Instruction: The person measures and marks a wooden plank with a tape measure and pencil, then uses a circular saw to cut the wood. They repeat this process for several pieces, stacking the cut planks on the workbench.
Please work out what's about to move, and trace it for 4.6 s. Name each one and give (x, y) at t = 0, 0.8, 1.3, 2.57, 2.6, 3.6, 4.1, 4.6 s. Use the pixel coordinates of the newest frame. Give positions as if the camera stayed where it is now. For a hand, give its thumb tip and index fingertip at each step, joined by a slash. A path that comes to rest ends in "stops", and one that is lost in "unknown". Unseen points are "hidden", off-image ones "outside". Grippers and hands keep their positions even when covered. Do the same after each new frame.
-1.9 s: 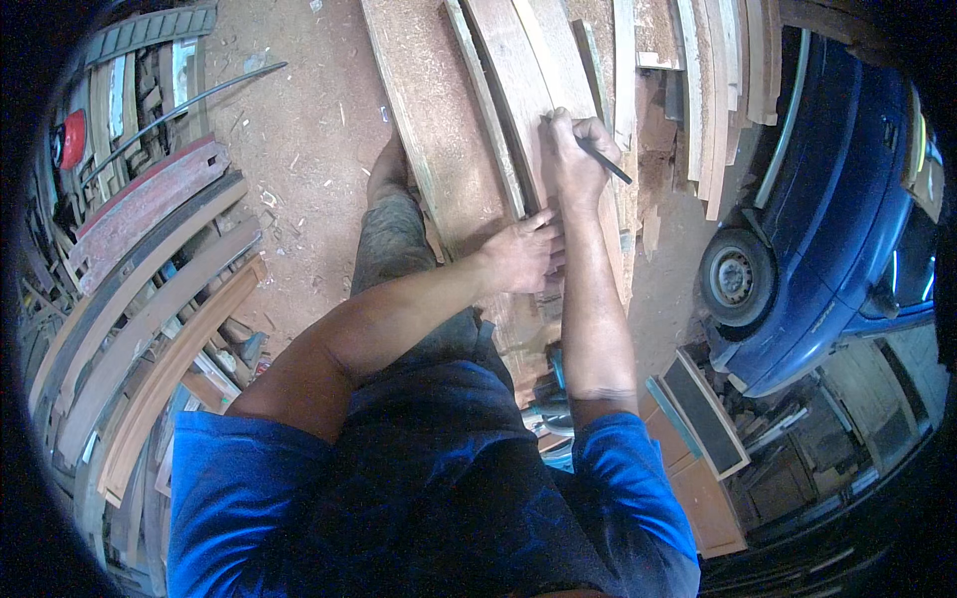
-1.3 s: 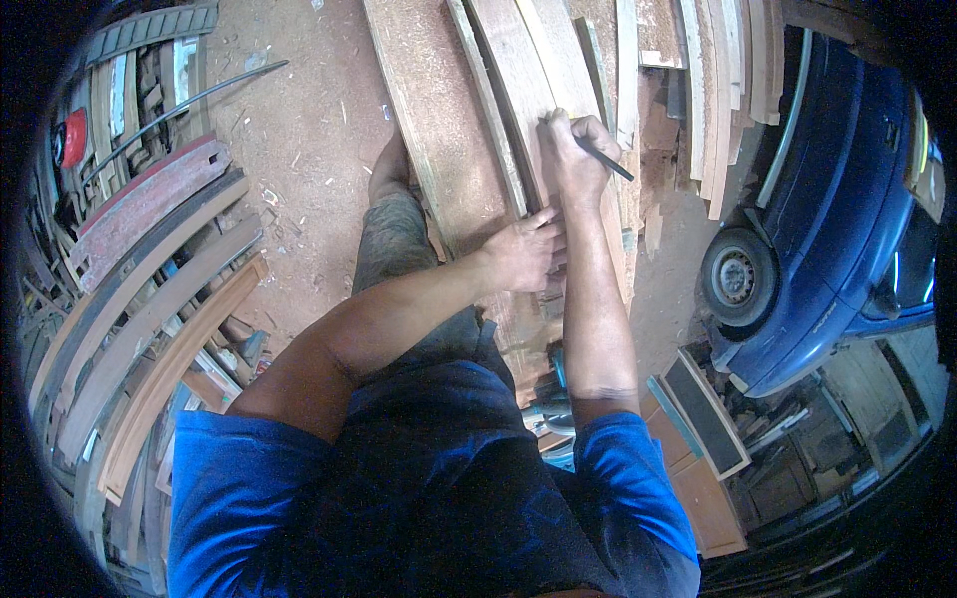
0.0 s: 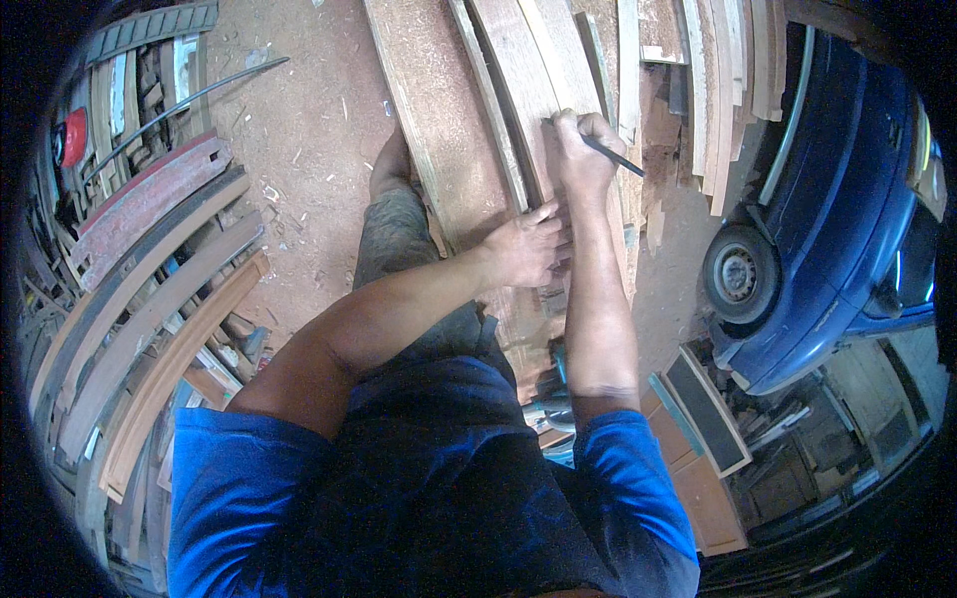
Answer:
black pencil: (607, 152) (608, 152) (608, 154) (522, 391) (518, 391) (625, 315) (639, 377) (590, 295)
pink tape measure: hidden hidden hidden (599, 336) (599, 336) (600, 284) (591, 326) (591, 326)
left hand: (556, 274)/(567, 243) (556, 275)/(569, 240) (557, 273)/(572, 239) (557, 270)/(589, 235) stops
right hand: (567, 114)/(574, 146) (568, 115)/(575, 145) (569, 114)/(574, 145) (501, 378)/(501, 379) (496, 381)/(496, 382) (616, 274)/(616, 269) (650, 352)/(649, 350) (592, 260)/(583, 269)

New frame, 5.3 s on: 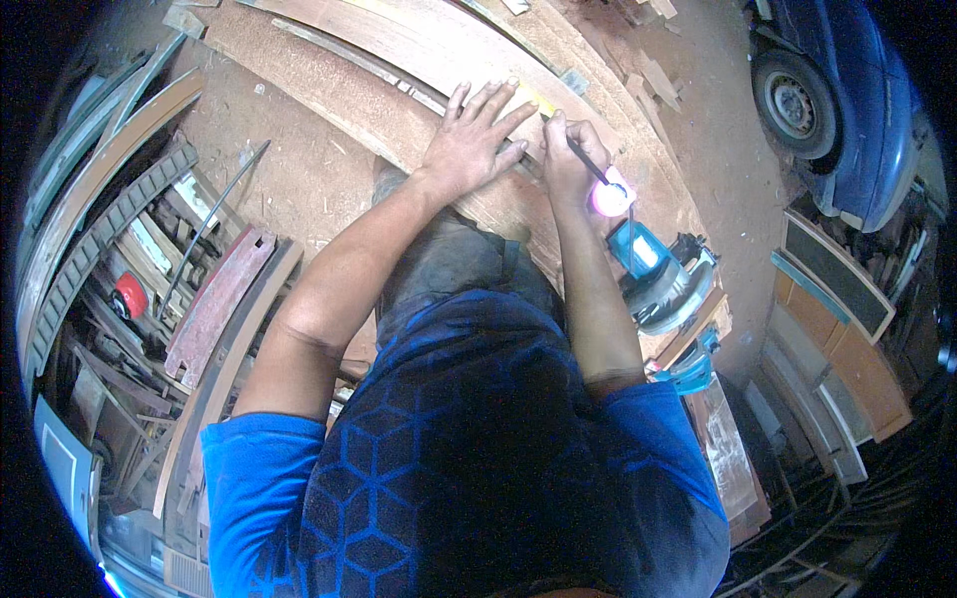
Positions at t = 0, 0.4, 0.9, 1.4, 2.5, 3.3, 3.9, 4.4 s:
pink tape measure: (610, 197) (610, 197) (607, 188) (601, 183) (611, 214) (569, 188) (537, 254) (570, 241)
right hand: (557, 115)/(552, 138) (555, 115)/(551, 138) (606, 179)/(620, 164) (590, 203)/(621, 165) (606, 236)/(608, 172) (560, 202)/(576, 147) (515, 253)/(556, 247) (551, 258)/(569, 261)

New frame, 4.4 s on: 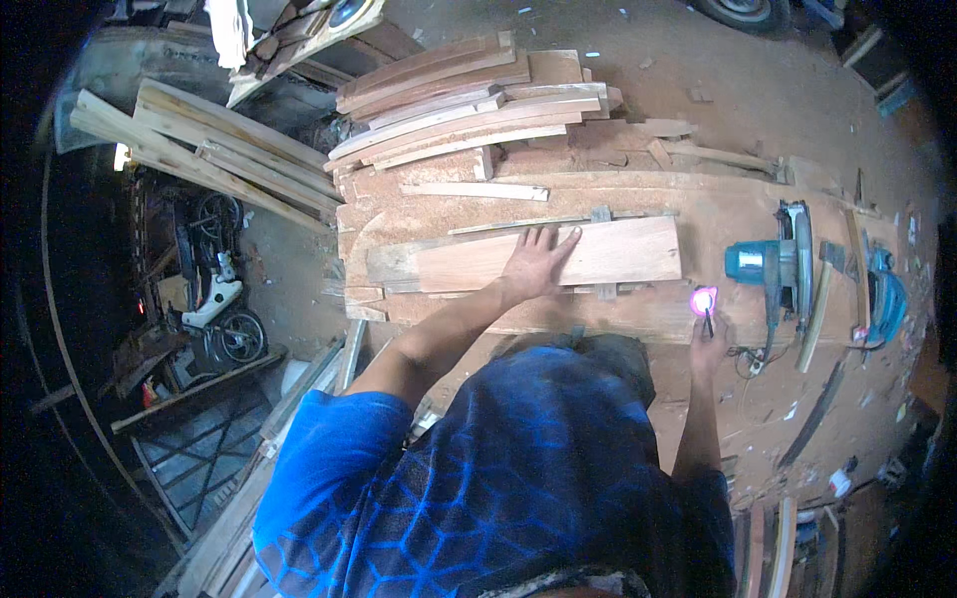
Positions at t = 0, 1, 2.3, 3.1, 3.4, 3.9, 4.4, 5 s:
black pencil: hidden hidden (701, 405) (644, 410) (626, 353) (610, 320) (638, 344) (654, 237)
metal try square with red-labeled handle: (859, 322) (868, 329) (721, 362) (681, 375) (643, 315) (617, 286) stops
left hand: (558, 291)/(574, 231) (489, 291)/(466, 270) (582, 288)/(590, 230) (573, 288)/(588, 237) (588, 308)/(604, 257) (588, 312)/(617, 281) stops
right hand: (702, 320)/(716, 311) (852, 325)/(848, 337) (704, 393)/(705, 381) (648, 393)/(656, 391) (612, 333)/(616, 332) (594, 298)/(602, 292) (647, 334)/(636, 324) (646, 237)/(648, 222)

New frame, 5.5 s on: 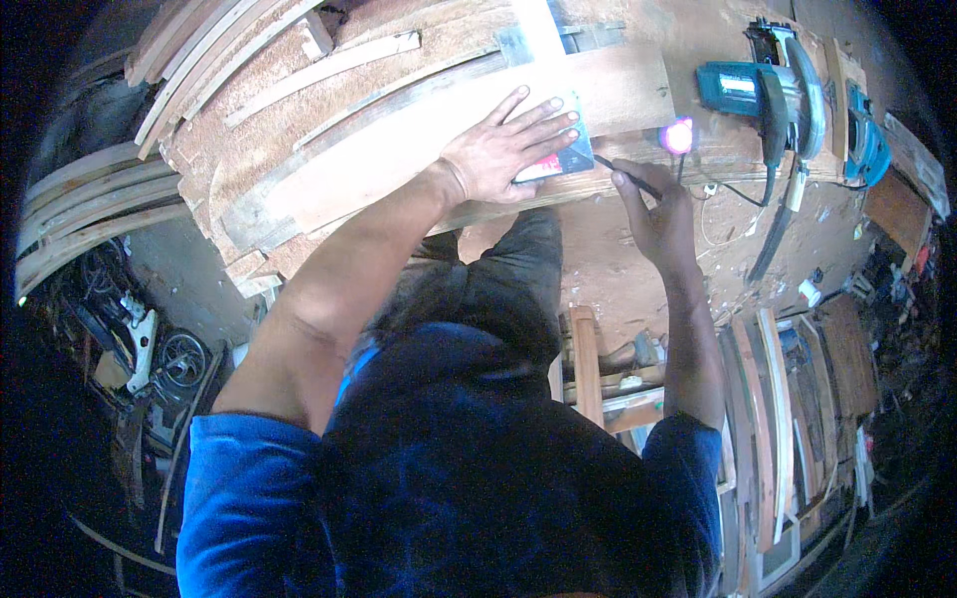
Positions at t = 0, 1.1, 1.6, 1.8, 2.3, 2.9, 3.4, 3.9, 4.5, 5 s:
wide pale wooden plank: (464, 127) (464, 127) (464, 127) (464, 127) (434, 127) (363, 177) (405, 170) (496, 111) (470, 103) (489, 89)
metal try square with red-labeled handle: (570, 132) (495, 172) (325, 260) (316, 233) (305, 245) stops
left hand: (535, 185)/(578, 133) (504, 229)/(493, 190) (358, 273)/(328, 269) (340, 241)/(320, 238) (285, 204)/(288, 202) (239, 252)/(246, 254) (252, 231)/(253, 235) (321, 171)/(319, 169) (351, 146)/(308, 160) (516, 136)/(473, 65)

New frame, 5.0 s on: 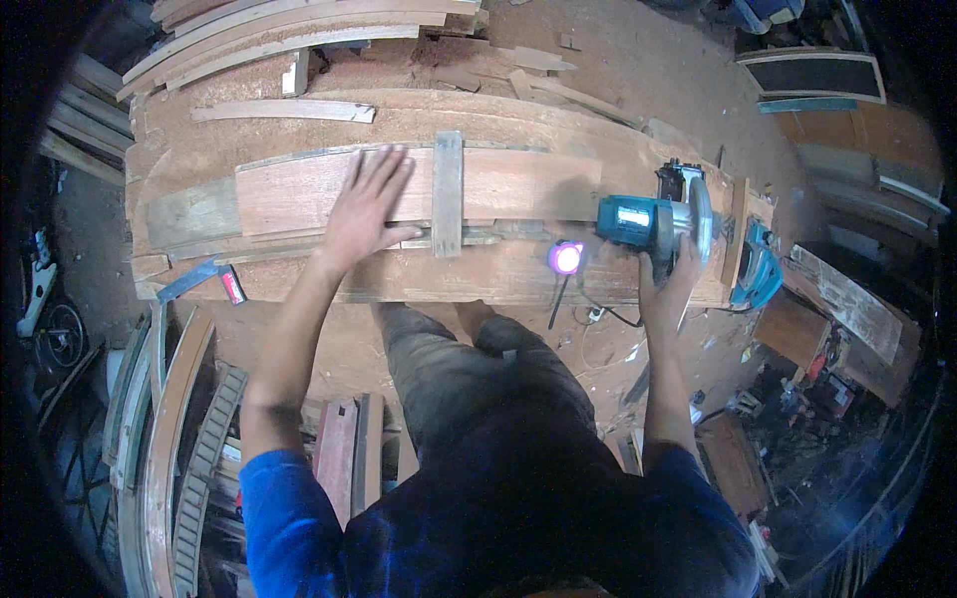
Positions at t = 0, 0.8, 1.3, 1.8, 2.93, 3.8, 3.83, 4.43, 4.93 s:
teal circular saw: (661, 224) (704, 287) (614, 296) (529, 286) (622, 278) (625, 294) (622, 294) (524, 291) (520, 293)
left hand: (419, 230)/(406, 156) (418, 215)/(416, 149) stops
right hand: (644, 258)/(680, 236) (736, 320)/(732, 312) (652, 340)/(660, 307) (569, 329)/(566, 298) (643, 316)/(643, 309) (650, 340)/(649, 322) (649, 343)/(645, 325) (566, 336)/(560, 304) (560, 338)/(552, 308)

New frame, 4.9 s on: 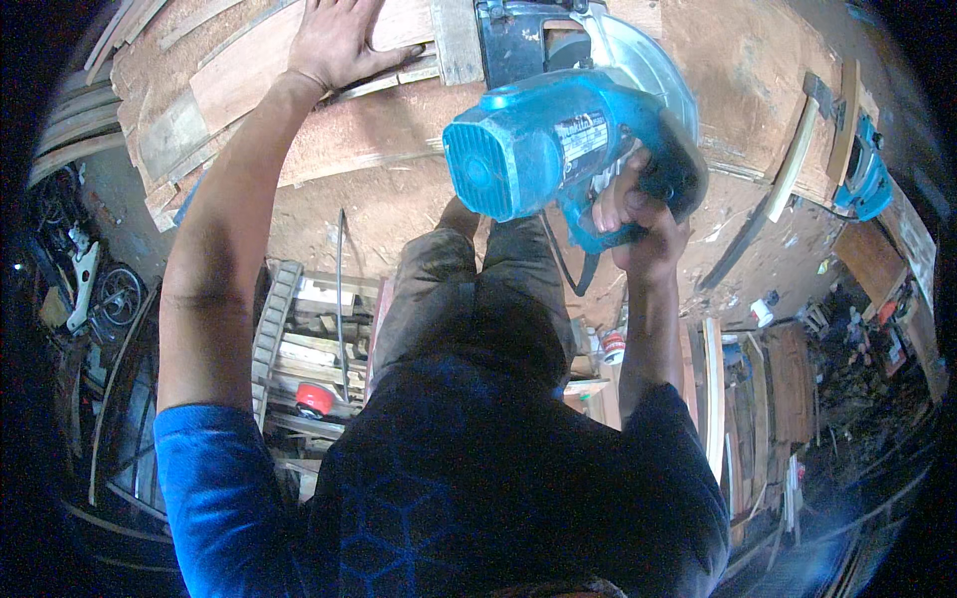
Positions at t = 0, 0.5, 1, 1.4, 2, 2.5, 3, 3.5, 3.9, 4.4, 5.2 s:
teal circular saw: (576, 132) (584, 122) (578, 125) (596, 128) (578, 124) (573, 125) (575, 118) (575, 115) (574, 112) (580, 105) (582, 86)
left hand: (415, 46)/outside (304, 91)/(224, 71) (282, 92)/(211, 85) (286, 93)/(212, 82) (319, 78)/(266, 29) (430, 38)/outside unknown
right hand: (637, 200)/(624, 154) (636, 199)/(629, 153) (628, 199)/(627, 155) (644, 203)/(640, 159) (634, 189)/(628, 145) (623, 181)/(625, 144) (623, 180)/(624, 143) (624, 175)/(622, 140) (621, 173)/(620, 138) (623, 175)/(625, 143) (634, 161)/(634, 134)

